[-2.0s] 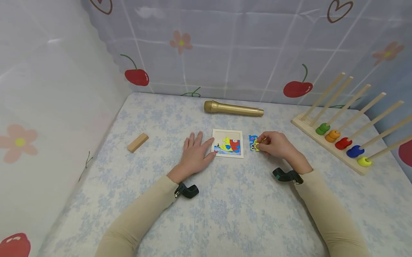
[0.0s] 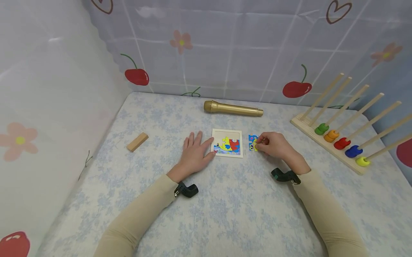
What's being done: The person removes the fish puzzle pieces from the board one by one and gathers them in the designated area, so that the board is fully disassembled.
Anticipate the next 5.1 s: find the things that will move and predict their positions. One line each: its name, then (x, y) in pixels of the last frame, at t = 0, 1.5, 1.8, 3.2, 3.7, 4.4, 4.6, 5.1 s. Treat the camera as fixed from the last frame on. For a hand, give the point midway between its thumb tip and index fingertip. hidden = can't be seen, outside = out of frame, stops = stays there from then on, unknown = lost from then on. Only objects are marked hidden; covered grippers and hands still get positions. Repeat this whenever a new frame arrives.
yellow fish body puzzle piece: (227, 143) (226, 142) (226, 142) (226, 140) (229, 137) (262, 141) stops
right hand: (259, 146) (226, 143) (225, 142) (226, 141) (229, 137) (265, 141) (266, 142) (266, 144)

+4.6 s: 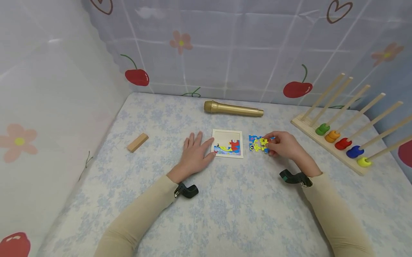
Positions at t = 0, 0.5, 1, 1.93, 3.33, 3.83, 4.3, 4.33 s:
right hand: (266, 143) (266, 144) (268, 147) (268, 147) (245, 141) (235, 144) stops

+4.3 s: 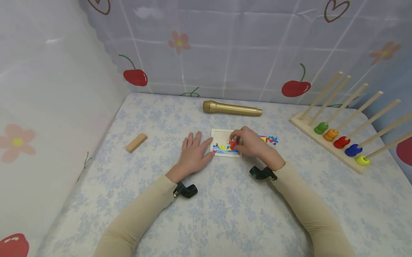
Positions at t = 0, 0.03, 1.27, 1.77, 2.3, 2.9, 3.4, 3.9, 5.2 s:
red fish tail puzzle piece: (234, 143) (234, 143) (235, 143) (236, 141) (248, 133) (280, 139) (278, 144) (274, 145) (273, 146)
right hand: (234, 144) (234, 144) (234, 145) (236, 142) (251, 134) (283, 139) (281, 144) (278, 145) (278, 149)

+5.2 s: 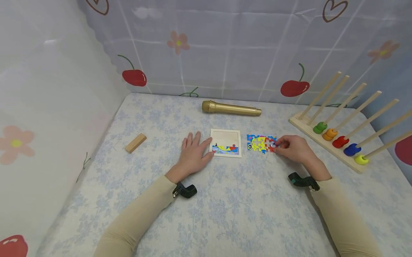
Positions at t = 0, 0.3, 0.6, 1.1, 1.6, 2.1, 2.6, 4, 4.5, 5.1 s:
right hand: (277, 148) (277, 148) (277, 147) (277, 146) (267, 144) (225, 142) (216, 147) stops

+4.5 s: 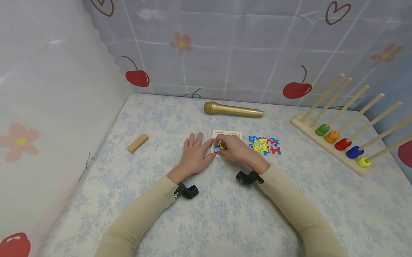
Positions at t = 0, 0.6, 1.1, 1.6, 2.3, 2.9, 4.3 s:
blue corner puzzle piece with fish mouth: (218, 148) (219, 145) (236, 140) (257, 148) (255, 155) stops
right hand: (219, 150) (219, 147) (235, 140) (258, 149) (258, 156) stops

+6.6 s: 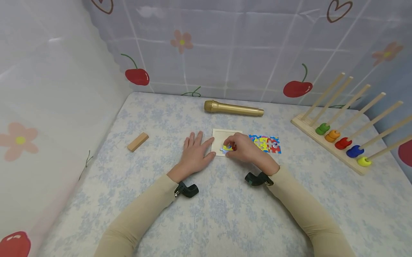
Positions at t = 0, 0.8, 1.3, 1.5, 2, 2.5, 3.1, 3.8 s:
blue and yellow fish belly puzzle piece: (227, 148) (227, 148) (226, 149) (226, 148) (239, 144) (262, 151) (266, 157) (264, 157)
right hand: (227, 151) (227, 151) (227, 149) (227, 148) (240, 144) (265, 151) (268, 157) (269, 158)

